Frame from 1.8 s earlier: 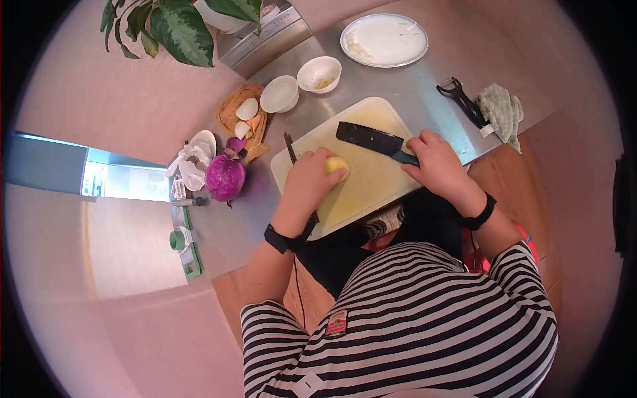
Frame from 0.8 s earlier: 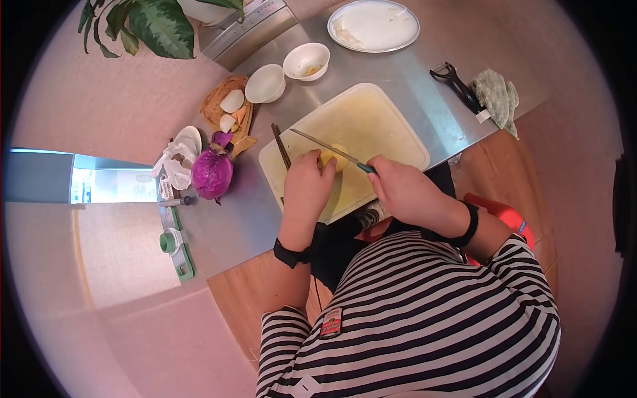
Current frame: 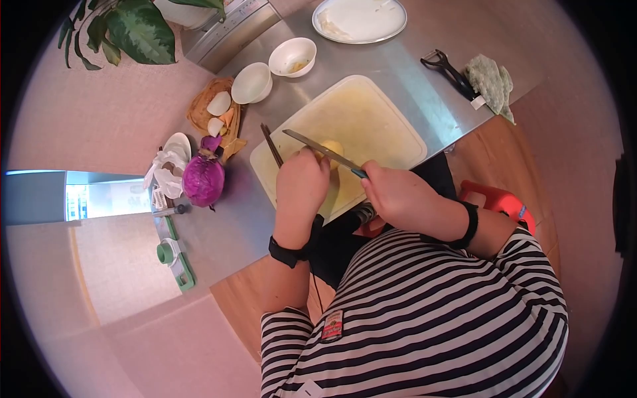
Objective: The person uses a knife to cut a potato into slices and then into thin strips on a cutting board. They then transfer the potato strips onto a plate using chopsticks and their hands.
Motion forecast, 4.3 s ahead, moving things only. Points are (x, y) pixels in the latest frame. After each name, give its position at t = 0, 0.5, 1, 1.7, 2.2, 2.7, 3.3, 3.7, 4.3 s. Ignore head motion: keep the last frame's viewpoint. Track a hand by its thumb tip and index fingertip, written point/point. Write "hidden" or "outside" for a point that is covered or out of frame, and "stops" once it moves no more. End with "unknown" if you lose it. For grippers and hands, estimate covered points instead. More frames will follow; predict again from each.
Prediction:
black knife with teal handle: (328, 153) (333, 156) (330, 156) (325, 149) (327, 138) (320, 148) (319, 155) (320, 155) (330, 157)
right hand: (366, 182)/(372, 177) (364, 188)/(375, 187) (361, 189)/(373, 189) (353, 178)/(366, 178) (350, 159)/(358, 158) (345, 173)/(357, 174) (345, 184)/(360, 183) (349, 186)/(364, 185) (358, 187)/(372, 187)

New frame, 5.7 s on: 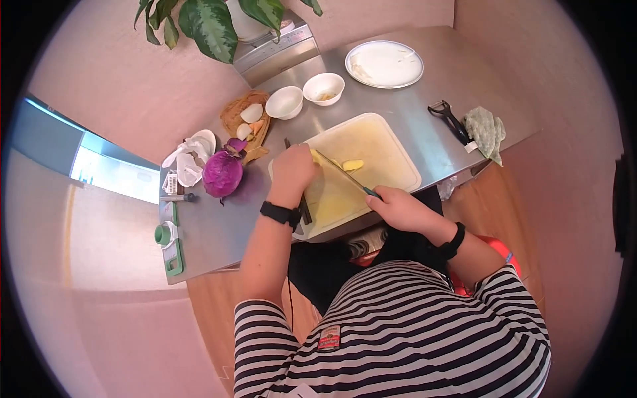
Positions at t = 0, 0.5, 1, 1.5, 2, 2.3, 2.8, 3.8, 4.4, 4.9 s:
black knife with teal handle: (346, 175) (357, 187) (362, 189) (361, 193) (367, 195) (371, 196) (401, 199) (382, 157) (373, 158) (364, 159)
left hand: (317, 164)/(306, 155) (344, 181)/(340, 172) (338, 182)/(337, 172) (343, 178)/(336, 173) (344, 161)/(345, 156) (357, 168)/(347, 151) (357, 180)/(348, 159) (362, 171)/(353, 154) (363, 172)/(349, 156) (360, 174)/(349, 160)
right hand: (367, 198)/(376, 204) (377, 208)/(388, 205) (382, 212)/(391, 204) (388, 218)/(395, 208) (395, 220)/(401, 209) (399, 220)/(405, 209) (433, 221)/(437, 217) (401, 182)/(403, 183) (390, 182)/(392, 185) (383, 181)/(389, 189)

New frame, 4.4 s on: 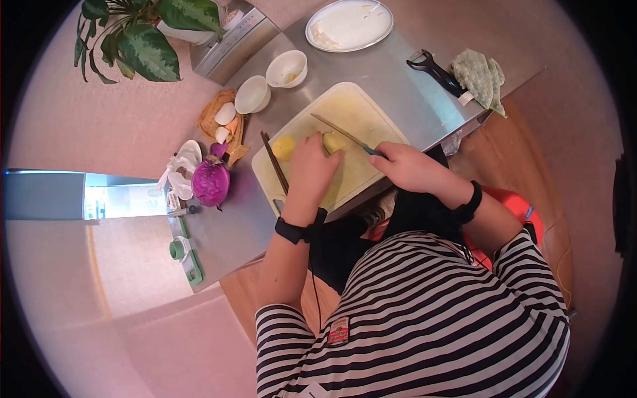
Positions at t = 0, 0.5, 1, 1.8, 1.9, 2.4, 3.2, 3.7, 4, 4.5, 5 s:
black knife with teal handle: (348, 135) (338, 139) (329, 137) (327, 140) (327, 139) (330, 142) (328, 140) (332, 141) (329, 143) (330, 140) (332, 131)
left hand: (342, 152)/(324, 138) (340, 154)/(325, 142) (336, 147)/(327, 144) (332, 147)/(329, 153) (333, 150)/(330, 155) (332, 154)/(331, 156) (333, 154)/(331, 159) (334, 149)/(330, 156) (334, 151)/(329, 158) (334, 149)/(331, 159) (325, 141)/(320, 149)
right hand: (372, 159)/(378, 160) (363, 160)/(375, 165) (354, 159)/(364, 164) (345, 160)/(361, 170) (347, 162)/(362, 173) (349, 163)/(365, 170) (348, 163)/(360, 169) (349, 160)/(364, 168) (351, 166)/(365, 173) (350, 161)/(365, 170) (353, 151)/(362, 152)

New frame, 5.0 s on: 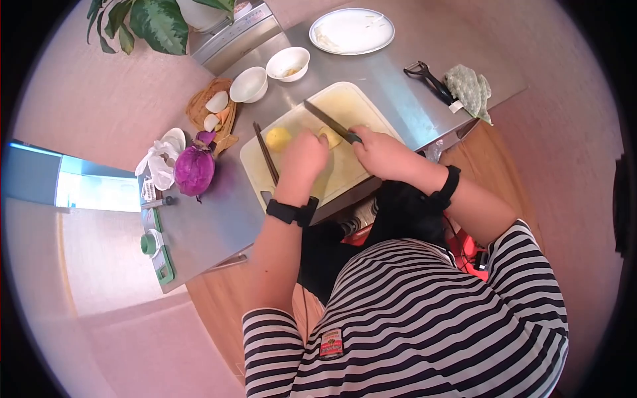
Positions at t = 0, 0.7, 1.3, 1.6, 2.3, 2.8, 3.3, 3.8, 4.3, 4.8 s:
black knife with teal handle: (333, 122) (322, 125) (318, 126) (315, 123) (319, 130) (318, 128) (318, 129) (317, 131) (321, 130) (322, 135)
left hand: (323, 133)/(315, 143) (326, 146)/(322, 146) stops
right hand: (353, 143)/(360, 146) (347, 149)/(351, 145) (340, 146)/(348, 145) (344, 149)/(345, 143) (344, 154)/(350, 151) (343, 149)/(349, 146) (343, 152)/(349, 149) (344, 159)/(349, 151) (346, 155)/(351, 148) (350, 160)/(355, 154)

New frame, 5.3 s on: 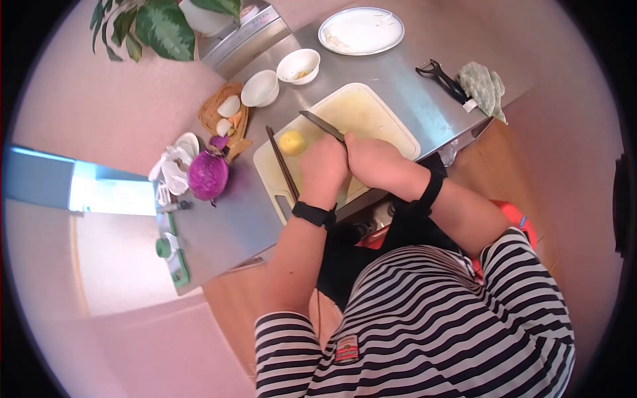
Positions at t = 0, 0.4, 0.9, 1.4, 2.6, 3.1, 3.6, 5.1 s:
black knife with teal handle: (326, 126) (335, 133) (338, 132) (336, 134) (340, 134) (337, 135) (337, 131) (335, 127)
right hand: (356, 154)/(355, 146) (366, 166)/(365, 155) (365, 161)/(368, 155) (366, 166)/(368, 158) (369, 163)/(371, 158) (365, 165)/(370, 159) (364, 159)/(369, 154) (358, 148)/(367, 147)

